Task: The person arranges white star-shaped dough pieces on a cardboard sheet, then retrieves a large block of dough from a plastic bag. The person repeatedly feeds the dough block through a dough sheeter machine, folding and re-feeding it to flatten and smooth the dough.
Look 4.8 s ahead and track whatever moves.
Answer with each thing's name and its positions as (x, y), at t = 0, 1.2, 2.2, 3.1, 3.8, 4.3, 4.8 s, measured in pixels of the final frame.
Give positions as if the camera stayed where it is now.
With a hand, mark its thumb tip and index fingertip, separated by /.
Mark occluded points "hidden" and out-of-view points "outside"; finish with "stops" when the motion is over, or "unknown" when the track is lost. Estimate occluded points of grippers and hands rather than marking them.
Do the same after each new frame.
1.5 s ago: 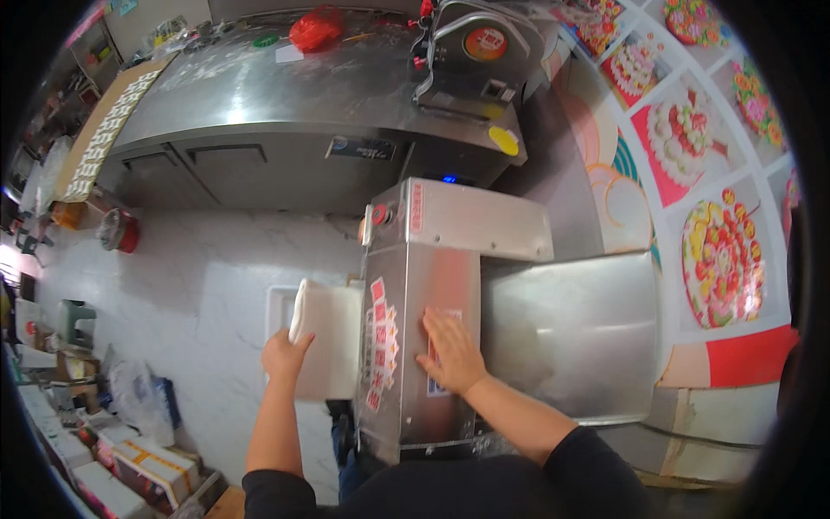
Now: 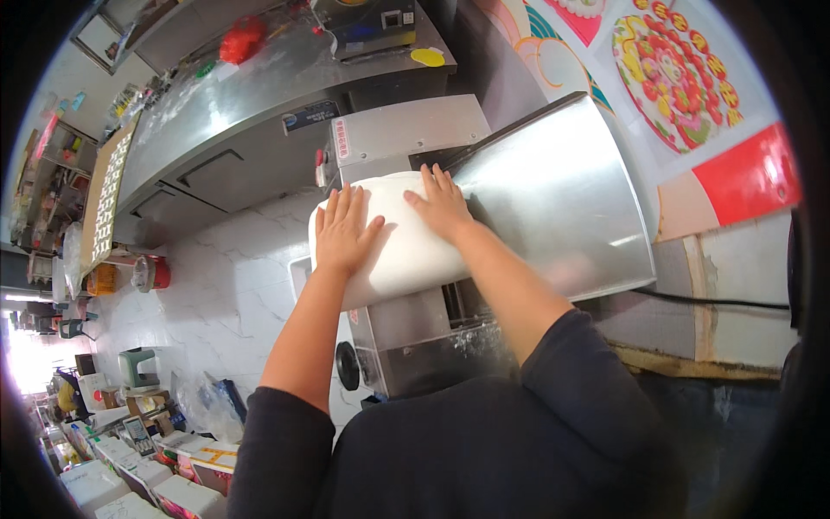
white dough slab: (396, 243) (488, 225) (352, 279) (245, 297) (460, 238) (398, 268) (408, 266)
left hand: (379, 224)/(357, 189) (329, 257)/(329, 257) (367, 287)/(364, 297) (250, 283)/(234, 293) (298, 255)/(303, 256) (317, 273)/(357, 280) (353, 263)/(350, 279)
right hand: (405, 198)/(428, 167) (490, 231)/(536, 189) (453, 243)/(467, 211) (371, 280)/(368, 249) (518, 212)/(490, 187) (363, 294)/(361, 243) (457, 246)/(465, 230)

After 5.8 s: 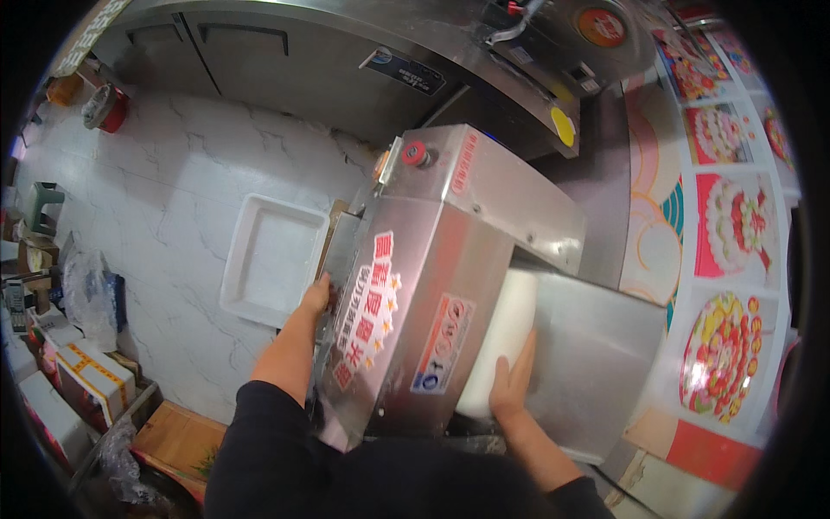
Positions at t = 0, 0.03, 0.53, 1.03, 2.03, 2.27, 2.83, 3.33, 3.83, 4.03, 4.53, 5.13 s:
white dough slab: (503, 340) (502, 340) (402, 311) (320, 285) (452, 486) (474, 435) (442, 352) (427, 319) (568, 358) (556, 386) (509, 349) (334, 301)
left hand: (328, 274)/(336, 287) (333, 279)/(340, 292) (359, 299)/(360, 304) (313, 284)/(299, 279) outside/(383, 508) (414, 512)/(414, 495) (453, 331)/(453, 272) (367, 292)/(335, 280) (502, 315)/(460, 279) (470, 266)/(436, 218) (329, 279)/(328, 288) (346, 312)/(345, 313)
right hand: (501, 359)/(532, 334) (499, 359)/(531, 333) (494, 347)/(518, 311) (410, 353)/(430, 304) (460, 496)/(487, 493) (483, 452)/(501, 422) (454, 349)/(512, 313) (506, 336)/(485, 325) (616, 405)/(625, 368) (592, 395)/(631, 363) (534, 352)/(566, 333) (500, 335)/(532, 315)

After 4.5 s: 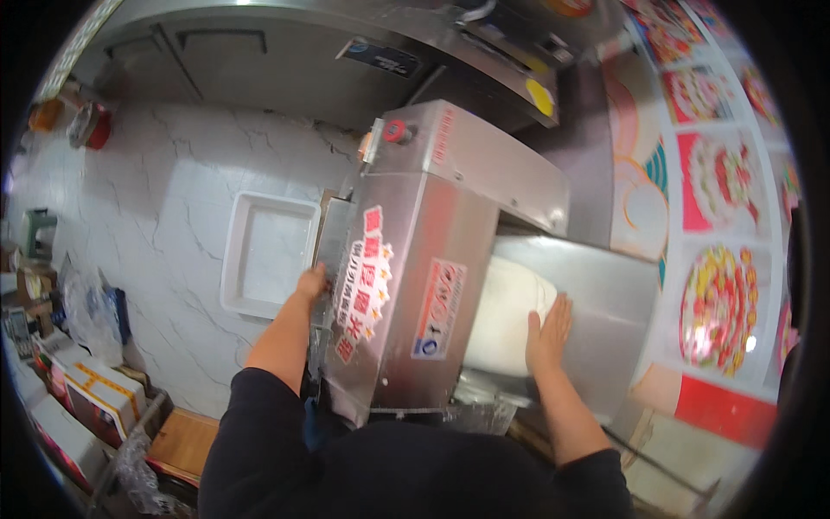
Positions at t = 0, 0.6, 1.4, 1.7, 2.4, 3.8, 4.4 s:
white dough slab: (506, 315) (331, 284) (289, 274) (318, 284) (504, 333) (505, 329) (495, 316)
left hand: (324, 265)/(325, 274) (344, 295)/(344, 297) (271, 268)/(253, 266) (310, 263)/(280, 251) unknown
right hand: (531, 316)/(560, 295) (496, 302)/(525, 280) (524, 358)/(539, 334) (515, 376)/(526, 348) (533, 299)/(510, 263) (555, 346)/(557, 317) (505, 321)/(538, 297)

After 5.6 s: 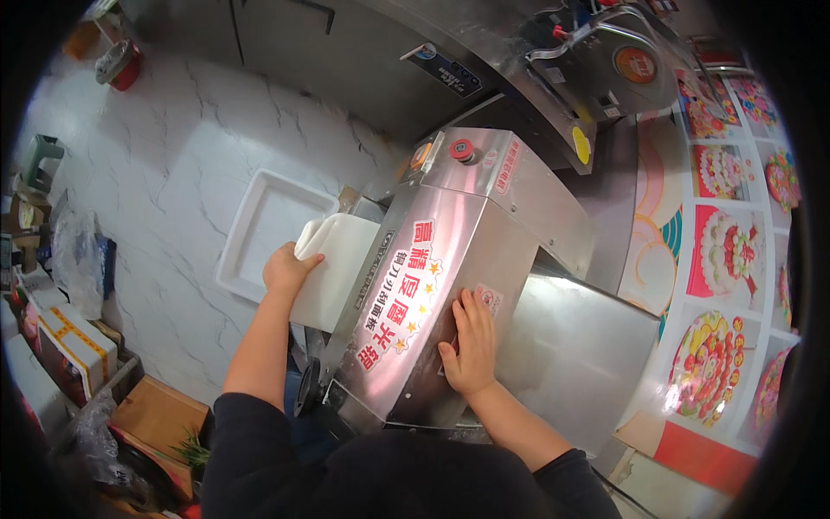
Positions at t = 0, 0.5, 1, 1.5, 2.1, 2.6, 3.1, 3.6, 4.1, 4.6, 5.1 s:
white dough slab: (332, 269) (416, 237) (523, 414) (497, 334) (466, 306) (567, 371) (518, 343) (520, 340) (344, 265) (311, 257) (404, 296)
left hand: (322, 258)/(298, 258) (432, 274)/(427, 247) (469, 487)/(491, 475) (504, 311)/(522, 256) (429, 267)/(381, 261) (533, 313)/(495, 269) (328, 221)/(320, 224) (370, 290)/(376, 298) (344, 272)/(333, 269) (297, 240)/(271, 238) (529, 265)/(344, 87)
right hand: (439, 342)/(457, 302) (436, 327)/(468, 291) (481, 459)/(500, 438) (502, 334)/(555, 300) (526, 326)/(495, 311) (603, 388)/(612, 375) (532, 348)/(575, 339) (512, 343)/(551, 322) (503, 324)/(523, 308) (530, 377)/(538, 357) (485, 385)/(487, 357)

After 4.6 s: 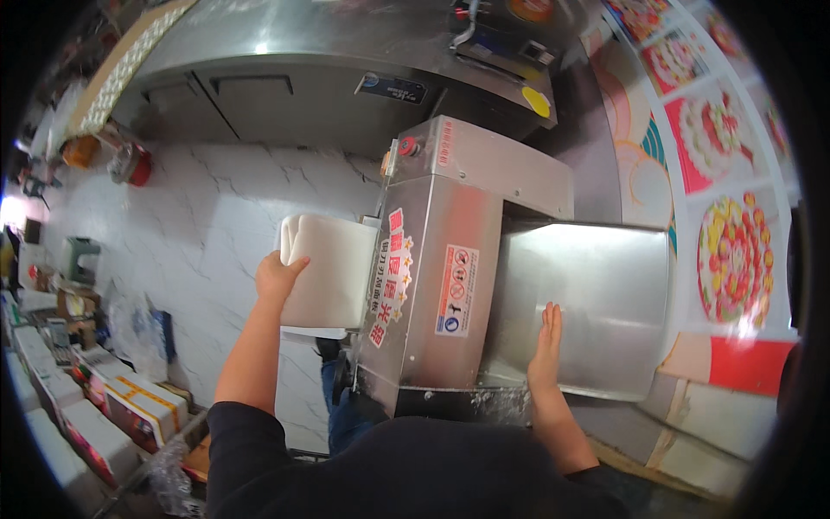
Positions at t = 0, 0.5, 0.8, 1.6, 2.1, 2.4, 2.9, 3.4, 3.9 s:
white dough slab: (324, 271) (272, 215) (461, 206) (453, 307) (497, 311) (551, 307) (512, 296) (423, 285) (351, 275)
left hand: (308, 260)/(290, 264) (277, 173)/(215, 153) unknown
right hand: (545, 328)/(553, 308) (495, 343)/(494, 317) (505, 300)/(495, 273) (411, 281)/(439, 240) (557, 319)/(547, 296) (575, 312)/(595, 284) (514, 299)/(540, 275) (507, 286)/(510, 272) (435, 298)/(451, 256)

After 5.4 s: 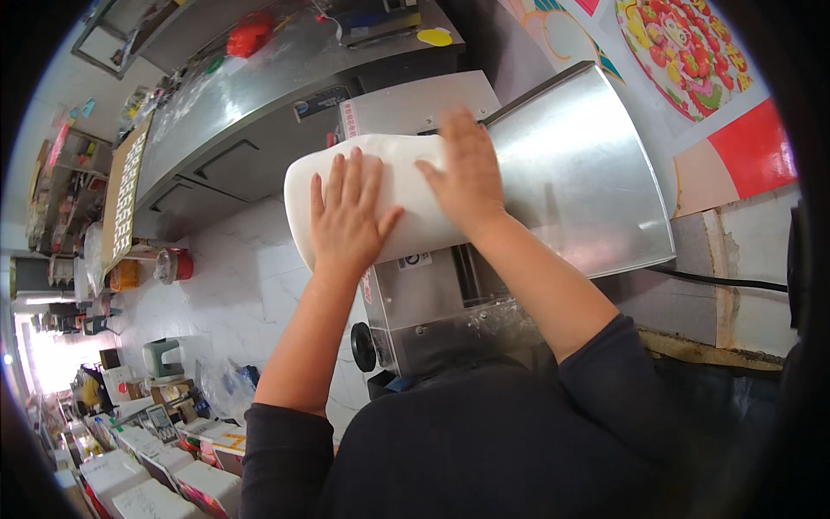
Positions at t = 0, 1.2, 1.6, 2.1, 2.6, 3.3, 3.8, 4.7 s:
white dough slab: (383, 199) (527, 177) (509, 214) (514, 214) (377, 264) (324, 271) (223, 252) (413, 245)
left hand: (400, 212)/(374, 164) (442, 178)/(417, 191) (312, 222)/(309, 224) (412, 267)/(425, 270) (393, 272)/(395, 278) (301, 271)/(294, 277) (210, 236)/(191, 241) (341, 247)/(358, 253)
right hand: (415, 172)/(442, 130) (594, 170)/(604, 153) (530, 207)/(569, 170) (519, 219)/(537, 169) (491, 222)/(501, 184) (393, 334)/(393, 322) (568, 306)/(573, 286) (440, 182)/(436, 143)

